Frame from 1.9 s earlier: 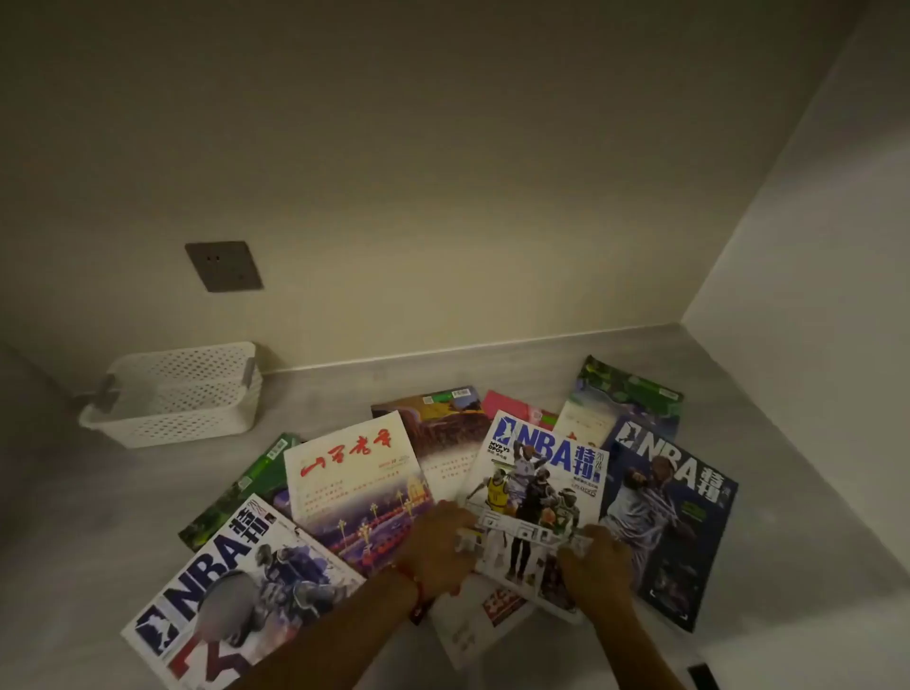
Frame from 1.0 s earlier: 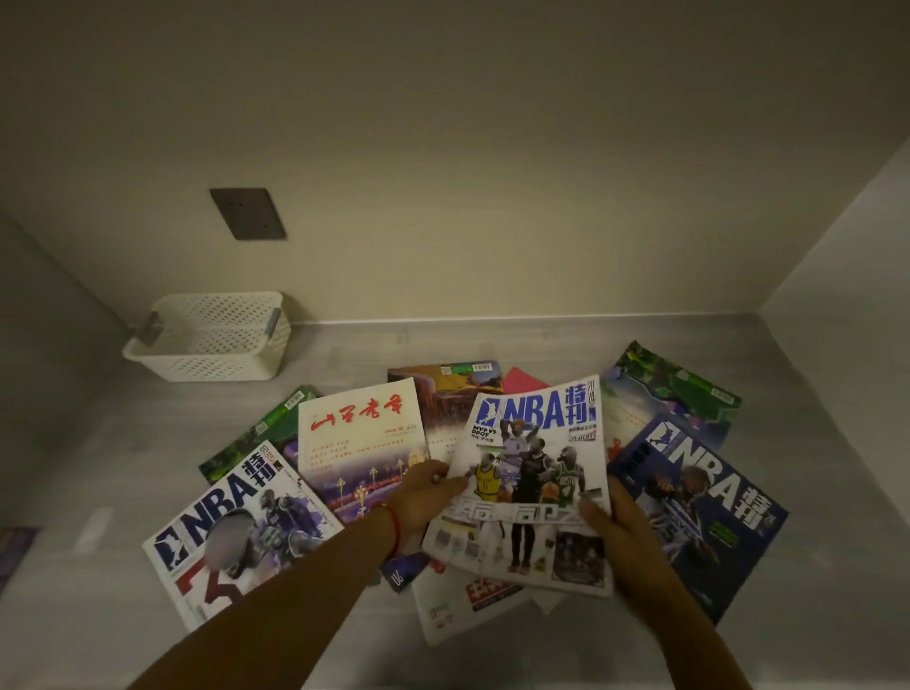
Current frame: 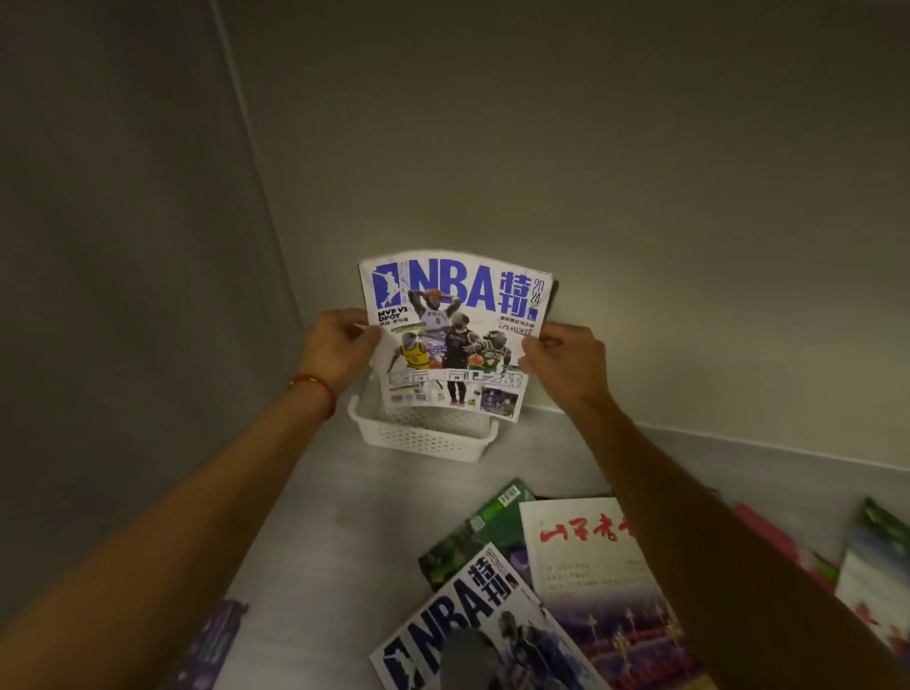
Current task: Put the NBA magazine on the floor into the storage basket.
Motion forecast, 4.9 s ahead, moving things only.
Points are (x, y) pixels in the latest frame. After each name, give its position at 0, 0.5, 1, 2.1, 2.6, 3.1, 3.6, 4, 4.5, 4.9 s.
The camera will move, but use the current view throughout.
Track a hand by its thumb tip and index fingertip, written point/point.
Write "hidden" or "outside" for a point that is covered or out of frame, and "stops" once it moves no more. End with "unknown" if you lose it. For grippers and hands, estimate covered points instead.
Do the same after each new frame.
white NBA magazine with several players: (454, 341) (438, 342) (440, 341) (430, 336) stops
dark blue NBA magazine with Wolves player: hidden hidden hidden outside outside outside (867, 643) (539, 484) (438, 327) (449, 338)
left hand: (379, 326)/(386, 328) (378, 332)/(383, 331) (399, 355)/(376, 333) outside outside outside (826, 611)/(829, 589) (477, 477)/(488, 459) (371, 318)/(372, 330) (387, 329)/(391, 334)
right hand: (527, 340)/(523, 338) (487, 335)/(485, 340) (511, 363)/(515, 346) outside outside outside outside (631, 496)/(625, 501) (494, 330)/(501, 332) (500, 342)/(496, 344)

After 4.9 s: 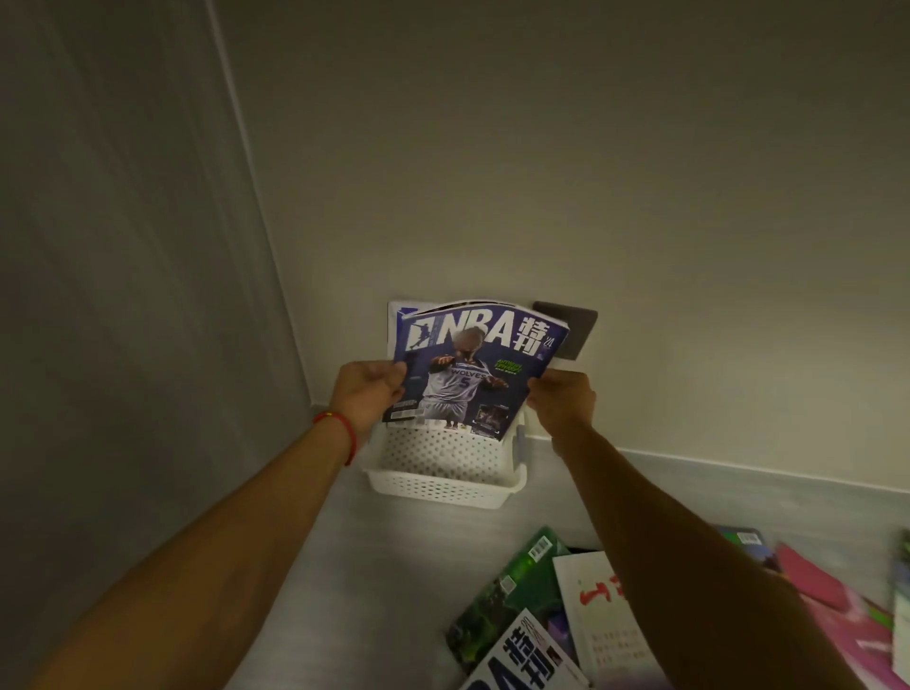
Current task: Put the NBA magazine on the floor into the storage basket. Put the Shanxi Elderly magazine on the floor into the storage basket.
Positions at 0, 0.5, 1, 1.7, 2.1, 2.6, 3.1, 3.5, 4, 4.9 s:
white NBA magazine with large number 3: (526, 666) (526, 666) (526, 666) outside outside (521, 530) (452, 379) (466, 380) (455, 385) (455, 378)
Shanxi Elderly magazine with purple night scene: (609, 636) (609, 636) (609, 636) (609, 636) (609, 636) (609, 636) (609, 636) (609, 636) (609, 636) (631, 678)
left hand: (403, 368)/(406, 373) (401, 407)/(411, 372) (465, 572)/(482, 557) outside outside (447, 555)/(448, 521) (375, 360)/(381, 359) (394, 359)/(396, 354) (388, 375)/(378, 356) outside/(625, 654)
right hand: (530, 379)/(528, 383) (512, 395)/(511, 391) (617, 644)/(609, 646) outside outside (632, 540)/(631, 555) (538, 363)/(530, 375) (540, 366)/(530, 379) (517, 402)/(507, 389) outside

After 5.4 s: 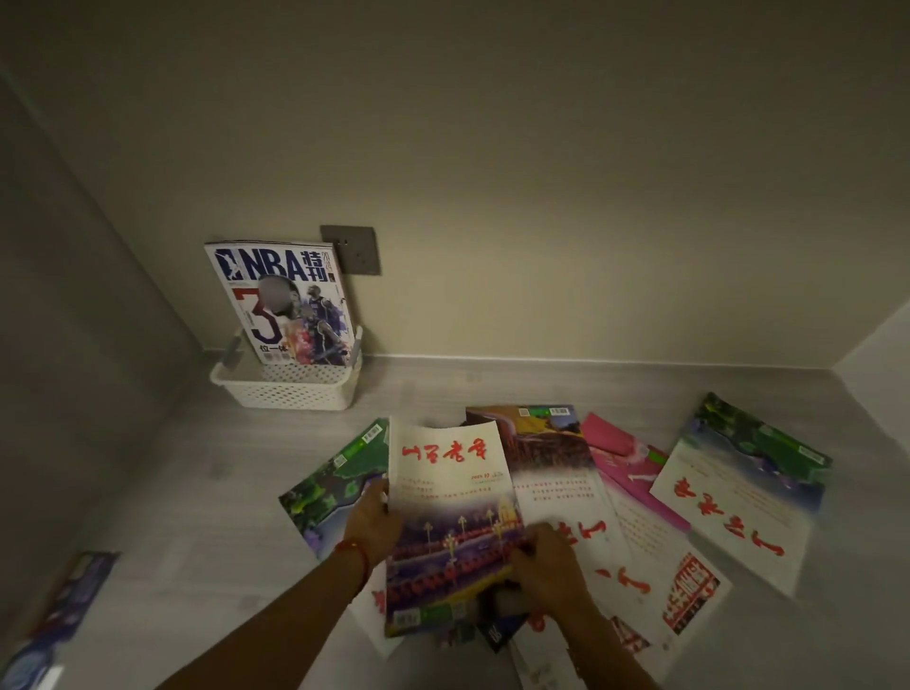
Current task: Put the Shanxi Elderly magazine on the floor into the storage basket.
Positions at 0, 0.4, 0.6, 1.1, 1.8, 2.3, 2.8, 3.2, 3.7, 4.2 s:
Shanxi Elderly magazine with purple night scene: (452, 524) (443, 460) (390, 404) (273, 297) (303, 324) (295, 305) (287, 302) stops
Shanxi Elderly magazine with brown landscape: (552, 485) (552, 485) (552, 485) (552, 485) (552, 485) (552, 485) (552, 485) (532, 490) (581, 480) (582, 484)
left hand: (401, 508)/(402, 494) (363, 453)/(373, 430) (287, 398)/(294, 383) (168, 297)/(179, 300) (226, 317)/(234, 318) (240, 332)/(245, 312) (351, 379)/(369, 359) (464, 533)/(479, 508) (488, 460)/(517, 425) (544, 431)/(553, 430)
right hand: (503, 545)/(509, 559) (502, 466)/(499, 457) (440, 426)/(437, 426) (311, 285)/(318, 288) (322, 322)/(328, 309) (346, 369)/(351, 352) (534, 489)/(537, 474) (565, 529)/(616, 523) (659, 463)/(653, 450) (672, 378)/(663, 370)

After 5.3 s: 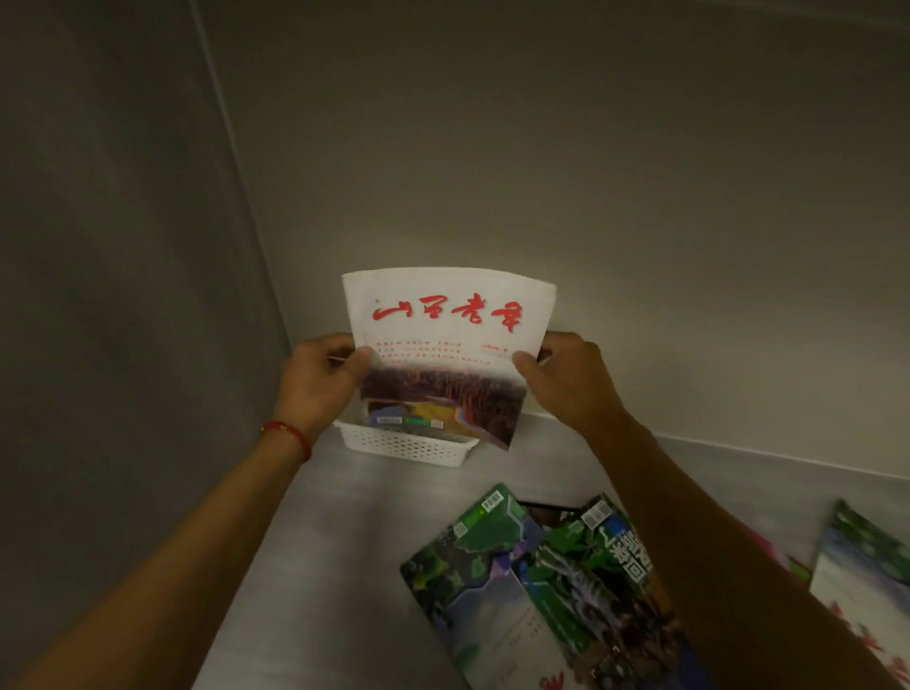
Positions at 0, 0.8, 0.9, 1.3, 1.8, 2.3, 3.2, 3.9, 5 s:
Shanxi Elderly magazine with brown landscape: (445, 359) (420, 363) (418, 359) (421, 352) (423, 354) (423, 354) (423, 354) hidden hidden
dark NBA magazine with basketball court scene: (619, 605) (619, 605) (619, 605) (619, 605) (616, 629) (597, 629) (621, 555) (444, 367) (422, 357)
left hand: (369, 353)/(370, 363) (361, 347)/(366, 360) (364, 344)/(367, 352) (374, 373)/(355, 351) (596, 615)/(613, 599) (603, 677)/(609, 610) (599, 534)/(608, 516) (369, 351)/(377, 334) (370, 359)/(369, 344)
right hand: (520, 353)/(521, 351) (473, 361)/(471, 357) (468, 361)/(475, 350) (541, 490)/(529, 475) (758, 672)/(752, 643) (701, 661)/(725, 627) (816, 450)/(807, 430) (519, 362)/(518, 362) (484, 369)/(481, 356)

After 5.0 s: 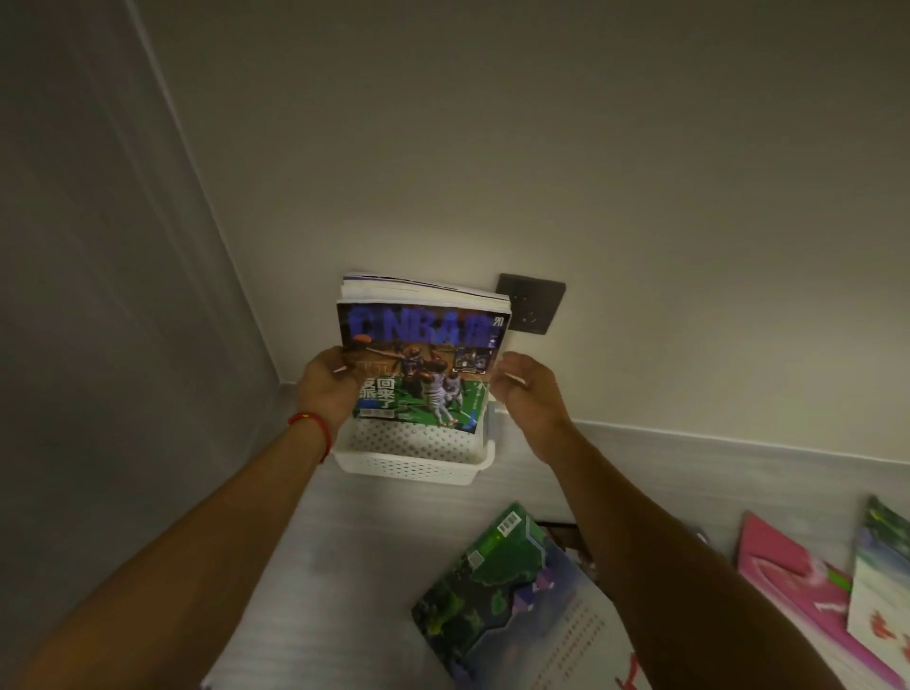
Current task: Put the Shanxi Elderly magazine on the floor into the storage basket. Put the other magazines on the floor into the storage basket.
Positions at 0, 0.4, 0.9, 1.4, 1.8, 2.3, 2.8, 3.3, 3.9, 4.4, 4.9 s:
Shanxi Elderly magazine with green landscape: (530, 626) (530, 626) (539, 662) (590, 671) (663, 658) (504, 486) (417, 374) (417, 385) (422, 365) (423, 373) (423, 373)
Shanxi Elderly magazine with pink cover: (803, 612) (803, 612) (803, 612) (803, 612) (803, 612) (803, 612) (803, 612) (803, 612) (803, 612) (803, 612) (803, 652)
left hand: (361, 372)/(359, 354) (411, 436)/(418, 416) (649, 650)/(651, 619) (662, 644)/(672, 615) (653, 542)/(651, 532) (413, 438)/(422, 433) (320, 360)/(322, 347) (341, 364)/(338, 358) (388, 376)/(368, 350) (657, 654)/(677, 625) outside/(685, 668)
right hand: (494, 379)/(491, 364) (624, 545)/(621, 517) outside outside (793, 633)/(742, 612) (617, 466)/(612, 468) (505, 355)/(508, 349) (486, 397)/(485, 379) (599, 560)/(586, 551) outside outside

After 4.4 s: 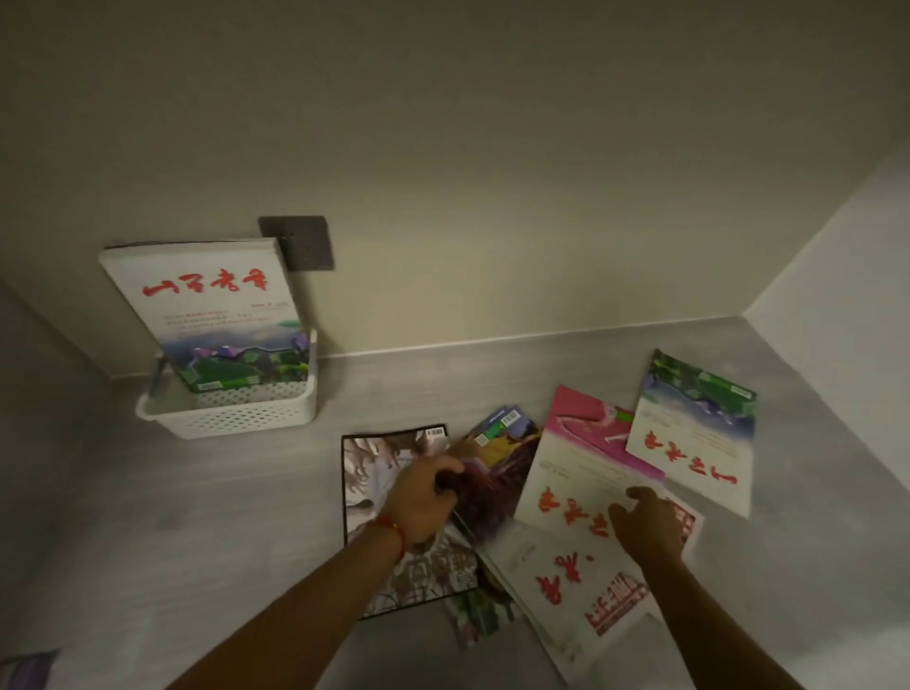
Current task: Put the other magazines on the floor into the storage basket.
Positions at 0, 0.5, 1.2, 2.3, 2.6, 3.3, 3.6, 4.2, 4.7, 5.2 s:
Shanxi Elderly magazine with pink cover: (587, 468) (591, 473) (514, 460) (182, 297) (205, 319) (227, 321) (215, 325) stops
Shanxi Elderly magazine with brown landscape: (523, 512) (523, 512) (523, 512) (523, 512) (523, 512) (523, 512) (523, 512) (523, 504) (572, 442) (433, 421)
left hand: (444, 496)/(462, 472) (489, 544)/(493, 509) (521, 439)/(525, 373) (70, 299)/(85, 300) (119, 324)/(129, 330) (165, 344)/(156, 334) (233, 395)/(227, 372) (462, 553)/(465, 522) (535, 426)/(516, 355) (372, 424)/(372, 406)
right hand: (616, 508)/(625, 499) (620, 518)/(649, 511) (566, 443)/(544, 427) (245, 255)/(261, 261) (256, 280)/(267, 293) (391, 417)/(381, 410) (518, 485)/(514, 475) (592, 523)/(610, 493) (649, 387)/(639, 381) (563, 346)/(560, 340)

